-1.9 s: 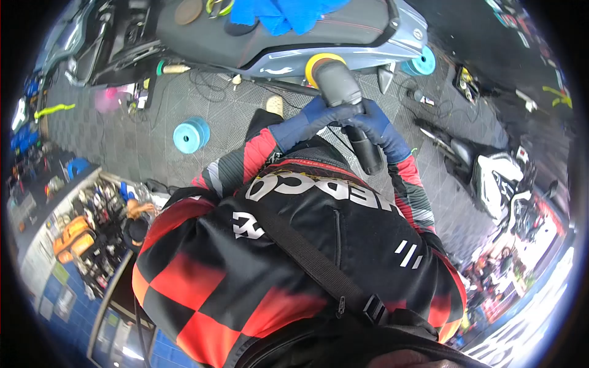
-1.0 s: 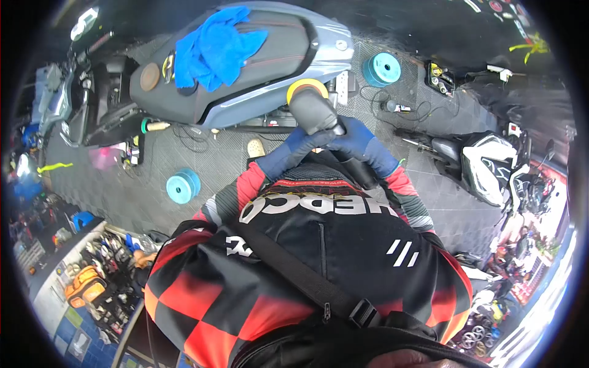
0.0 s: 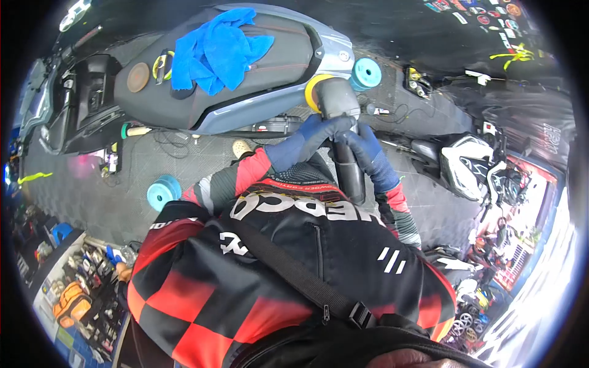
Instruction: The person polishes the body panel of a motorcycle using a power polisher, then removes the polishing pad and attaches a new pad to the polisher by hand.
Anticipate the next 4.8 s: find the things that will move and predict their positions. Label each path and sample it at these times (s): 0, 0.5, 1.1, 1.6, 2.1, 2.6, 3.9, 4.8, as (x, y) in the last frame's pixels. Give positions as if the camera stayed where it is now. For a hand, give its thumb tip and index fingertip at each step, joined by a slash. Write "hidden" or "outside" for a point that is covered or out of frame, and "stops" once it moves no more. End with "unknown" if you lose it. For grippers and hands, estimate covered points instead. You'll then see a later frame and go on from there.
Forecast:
black power polisher with yellow pad: (341, 121) (352, 108) (339, 119) (350, 119) (340, 120) (335, 123) (381, 106) (250, 131)
left hand: (348, 120)/(348, 119) (357, 106)/(358, 107) (341, 107)/(349, 113) (347, 102)/(350, 111) (346, 109)/(354, 113) (335, 122)/(337, 120) (393, 111)/(383, 104) (247, 133)/(255, 124)
right hand: (342, 129)/(345, 121) (350, 118)/(351, 115) (335, 124)/(339, 115) (346, 126)/(346, 119) (338, 126)/(339, 115) (328, 140)/(329, 126) (387, 122)/(378, 107) (253, 145)/(253, 130)

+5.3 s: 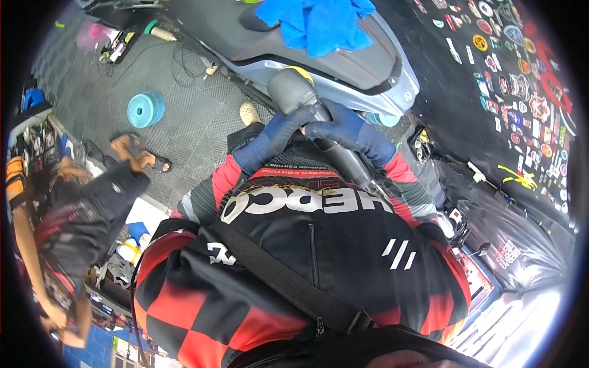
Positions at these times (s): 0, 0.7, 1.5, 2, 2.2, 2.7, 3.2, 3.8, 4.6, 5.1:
black power polisher with yellow pad: (310, 109) (406, 150) (262, 99) (286, 117) (329, 131) (400, 150) (310, 125) (270, 115) (377, 157) (271, 119)
left hand: (311, 105)/(314, 105) (415, 156)/(410, 152) (258, 97)/(273, 95) (286, 120)/(291, 117) (337, 141)/(335, 130) (405, 165)/(401, 149) (320, 144)/(321, 131) (277, 129)/(280, 119) (383, 169)/(382, 155) (275, 136)/(276, 125)
right hand: (308, 127)/(309, 105) (406, 163)/(400, 153) (257, 117)/(266, 93) (285, 138)/(294, 105) (332, 156)/(336, 124) (397, 171)/(398, 142) (310, 152)/(317, 121) (270, 136)/(282, 104) (370, 170)/(376, 148) (267, 141)/(282, 111)

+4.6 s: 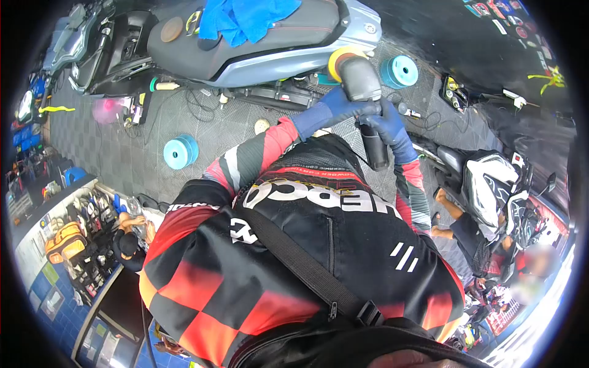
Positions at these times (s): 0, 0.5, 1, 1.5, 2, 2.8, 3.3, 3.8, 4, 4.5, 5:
black power polisher with yellow pad: (365, 99) (253, 110) (265, 112) (372, 100) (338, 98) (240, 108) (345, 100) (362, 95) (315, 92) (231, 110) (286, 97)
left hand: (375, 108)/(372, 96) (262, 123)/(264, 114) (275, 123)/(277, 114) (384, 112)/(378, 103) (349, 112)/(347, 93) (248, 117)/(254, 110) (356, 110)/(354, 95) (373, 97)/(370, 86) (325, 97)/(325, 85) (238, 115)/(245, 113) (297, 106)/(299, 102)
right hand: (362, 115)/(363, 93) (254, 129)/(261, 99) (271, 131)/(276, 98) (368, 120)/(373, 92) (336, 121)/(343, 86) (246, 127)/(253, 99) (342, 120)/(350, 89) (360, 108)/(360, 87) (315, 113)/(322, 85) (234, 130)/(242, 101) (287, 121)/(295, 92)

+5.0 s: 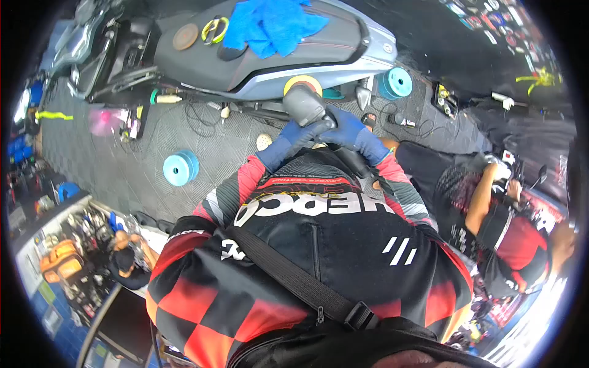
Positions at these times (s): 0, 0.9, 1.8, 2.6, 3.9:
black power polisher with yellow pad: (316, 113) (354, 113) (283, 128) (428, 112) (417, 39)
left hand: (329, 122)/(327, 118) (369, 123)/(363, 112) (296, 139)/(298, 135) (437, 111)/(428, 106) (419, 34)/(422, 34)
right hand: (319, 136)/(321, 108) (355, 134)/(355, 103) (288, 150)/(288, 114) (431, 118)/(420, 105) (425, 44)/(416, 47)

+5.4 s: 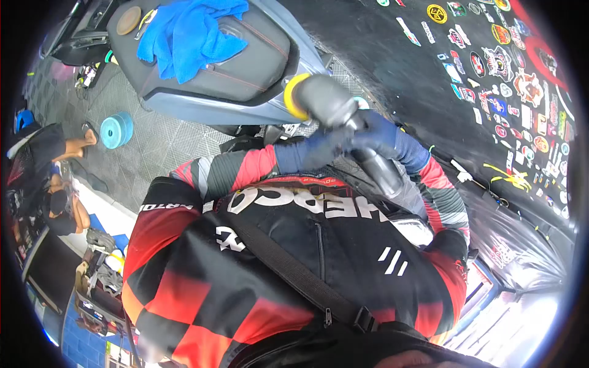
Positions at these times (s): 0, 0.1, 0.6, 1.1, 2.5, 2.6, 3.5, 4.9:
black power polisher with yellow pad: (344, 118) (343, 118) (349, 118) (352, 134) (341, 116) (346, 116) (346, 105) (337, 114)
left hand: (348, 130)/(359, 132) (347, 136)/(356, 137) (348, 117)/(363, 123) (359, 151)/(363, 154) (352, 139)/(358, 138) (346, 129)/(357, 125) (345, 105)/(359, 105) (335, 110)/(351, 116)
right hand: (345, 135)/(345, 113) (346, 144)/(341, 116) (347, 138)/(342, 119) (352, 156)/(343, 134) (338, 138)/(333, 115) (344, 141)/(343, 117) (345, 119)/(341, 107) (333, 132)/(333, 114)

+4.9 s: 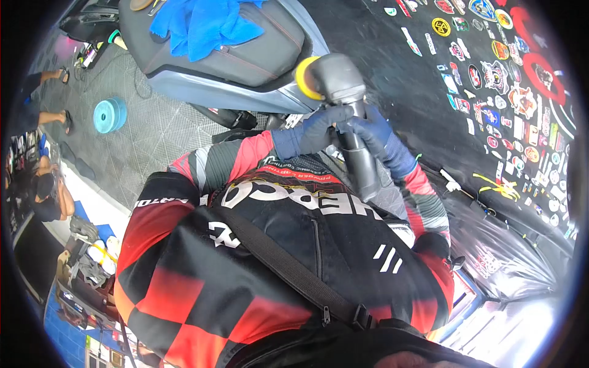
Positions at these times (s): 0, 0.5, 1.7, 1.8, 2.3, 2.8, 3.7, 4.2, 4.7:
black power polisher with yellow pad: (346, 107) (359, 133) (348, 101) (348, 108) (346, 112) (284, 147) (277, 160) (262, 165) (243, 159)
left hand: (344, 103)/(358, 110) (382, 153)/(378, 160) (346, 103)/(359, 105) (348, 113)/(361, 111) (350, 115)/(361, 118) (286, 177)/(300, 170) (274, 180)/(287, 167) (262, 181)/(274, 171) (248, 178)/(259, 167)
right hand: (343, 122)/(342, 106) (366, 150)/(345, 138) (350, 120)/(350, 104) (352, 123)/(351, 107) (344, 125)/(342, 114) (276, 171)/(295, 145) (253, 175)/(277, 152) (253, 177)/(273, 153) (233, 179)/(256, 152)

